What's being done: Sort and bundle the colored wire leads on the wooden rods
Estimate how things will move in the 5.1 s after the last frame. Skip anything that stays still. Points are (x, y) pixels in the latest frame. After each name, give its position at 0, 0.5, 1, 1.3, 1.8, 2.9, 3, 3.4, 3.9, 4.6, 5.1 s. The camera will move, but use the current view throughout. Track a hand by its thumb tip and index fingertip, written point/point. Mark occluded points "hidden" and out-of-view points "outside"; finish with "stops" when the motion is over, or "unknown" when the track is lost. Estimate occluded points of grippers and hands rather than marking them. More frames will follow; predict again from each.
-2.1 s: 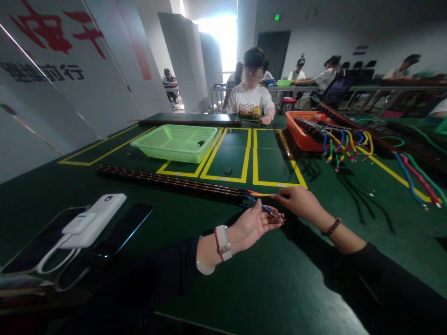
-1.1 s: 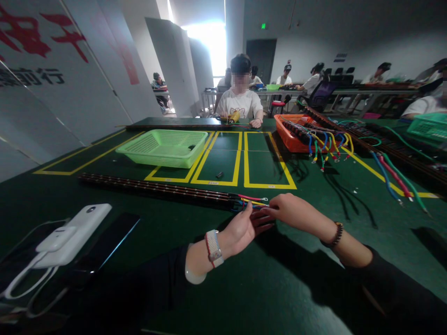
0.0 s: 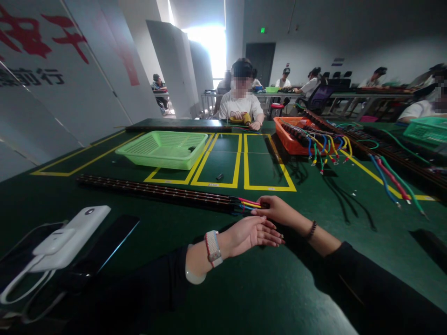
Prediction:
left hand: (266, 217)/(277, 231) (254, 203)/(265, 211) (255, 204)/(261, 210) (254, 204)/(261, 212) (253, 202)/(265, 213) (251, 202)/(274, 219) (251, 202)/(273, 217) (252, 201)/(273, 214) (255, 204)/(269, 218) (256, 206)/(268, 213) (259, 208)/(270, 221)
right hand: (252, 212)/(257, 212) (253, 207)/(261, 211) (258, 217)/(257, 216) (261, 217)/(259, 214) (269, 217)/(267, 219) (260, 200)/(266, 203) (259, 202)/(267, 206) (263, 213)/(277, 218) (263, 203)/(274, 206) (264, 213)/(280, 217) (267, 211)/(278, 217)

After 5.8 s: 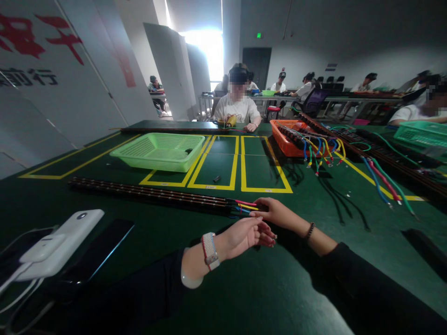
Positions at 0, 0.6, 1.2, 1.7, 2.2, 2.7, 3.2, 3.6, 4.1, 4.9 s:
left hand: (262, 219)/(270, 229) (253, 206)/(264, 211) (250, 204)/(258, 212) (250, 201)/(262, 211) (253, 201)/(265, 210) (258, 206)/(271, 217) (256, 203)/(270, 213) (255, 205)/(266, 213) (256, 203)/(266, 214) (253, 201)/(263, 211)
right hand: (250, 214)/(253, 208) (254, 212)/(258, 212) (256, 219)/(253, 213) (259, 215)/(260, 212) (257, 204)/(264, 213) (261, 193)/(263, 203) (263, 208)/(274, 212) (264, 213)/(271, 217) (264, 200)/(269, 202) (263, 216)/(270, 213)

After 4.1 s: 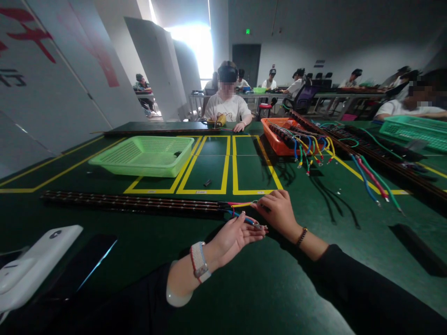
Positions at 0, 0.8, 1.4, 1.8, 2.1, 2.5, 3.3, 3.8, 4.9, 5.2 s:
left hand: (246, 212)/(257, 223) (243, 210)/(253, 219) (255, 222)/(260, 235) (256, 223)/(260, 238) (258, 226)/(262, 240) (253, 220)/(265, 236) (245, 212)/(251, 218) (245, 212)/(252, 222) (245, 211)/(258, 224) (244, 210)/(259, 223)
right hand: (254, 206)/(261, 208) (253, 224)/(261, 220) (252, 220)/(263, 220) (250, 214)/(251, 201) (244, 220)/(244, 207) (245, 218)/(250, 216) (248, 223)/(247, 219) (247, 222)/(255, 218) (251, 202)/(255, 206) (251, 202)/(257, 208)

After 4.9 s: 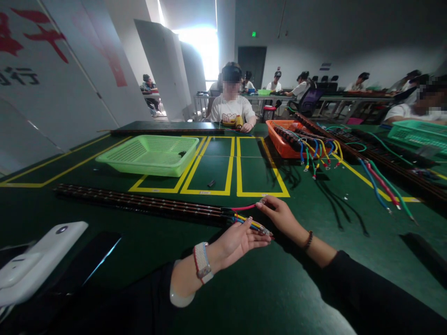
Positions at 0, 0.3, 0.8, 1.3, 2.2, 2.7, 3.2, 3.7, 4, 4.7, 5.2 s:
left hand: (251, 214)/(264, 227) (250, 212)/(265, 227) (254, 218)/(263, 223) (254, 217)/(262, 222) (248, 210)/(261, 221) (249, 213)/(258, 219) (256, 219)/(263, 239) (260, 223)/(264, 238) (262, 225)/(264, 240) (260, 227)/(266, 239) (254, 218)/(268, 230)
right hand: (256, 204)/(260, 208) (257, 204)/(262, 210) (258, 220)/(269, 227) (260, 220)/(270, 225) (262, 214)/(268, 214) (260, 226)/(268, 224) (259, 220)/(268, 222) (258, 224)/(267, 225) (260, 216)/(260, 209) (249, 221)/(255, 219) (251, 221)/(252, 220)

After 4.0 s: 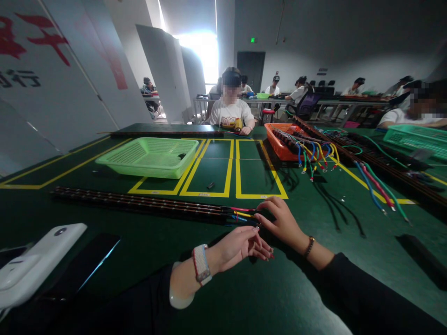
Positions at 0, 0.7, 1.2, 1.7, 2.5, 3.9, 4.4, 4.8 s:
left hand: (260, 226)/(263, 241) (259, 228)/(264, 241) (253, 219)/(267, 231) (243, 211)/(260, 223) (245, 212)/(258, 223) (244, 212)/(265, 231) (244, 212)/(262, 227) (244, 213)/(259, 227)
right hand: (258, 218)/(258, 211) (248, 223)/(253, 221) (250, 222)/(251, 221) (253, 224)/(249, 218) (253, 228)/(250, 216) (253, 206)/(257, 218) (255, 224)/(266, 229) (255, 227)/(267, 231)

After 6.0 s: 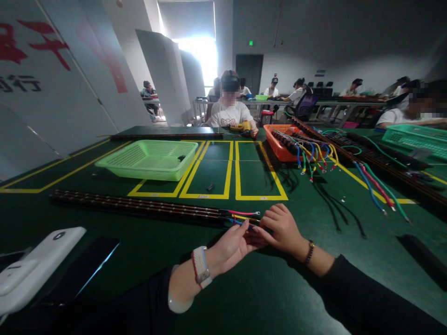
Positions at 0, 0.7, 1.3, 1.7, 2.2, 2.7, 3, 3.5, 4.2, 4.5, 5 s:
long dark rod with colored wire leads: (153, 207) (152, 207) (152, 207) (151, 208) (141, 207) (136, 210) (135, 210) (135, 212) (140, 212) (142, 211) (146, 210)
left hand: (249, 219)/(258, 227) (248, 219)/(260, 230) (255, 226)/(260, 236) (254, 227)/(257, 240) (252, 229)/(257, 241) (254, 233)/(259, 247) (252, 233)/(261, 245) (238, 217)/(247, 224) (242, 217)/(251, 216) (242, 217)/(250, 218) (243, 216)/(255, 227)
right hand: (257, 228)/(264, 227) (256, 222)/(266, 227) (255, 225)/(264, 228) (256, 217)/(264, 223) (243, 222)/(243, 213) (241, 228)/(248, 226) (240, 228)/(250, 226) (246, 227)/(251, 227) (246, 231)/(240, 217) (247, 232)/(241, 219) (263, 232)/(261, 233)

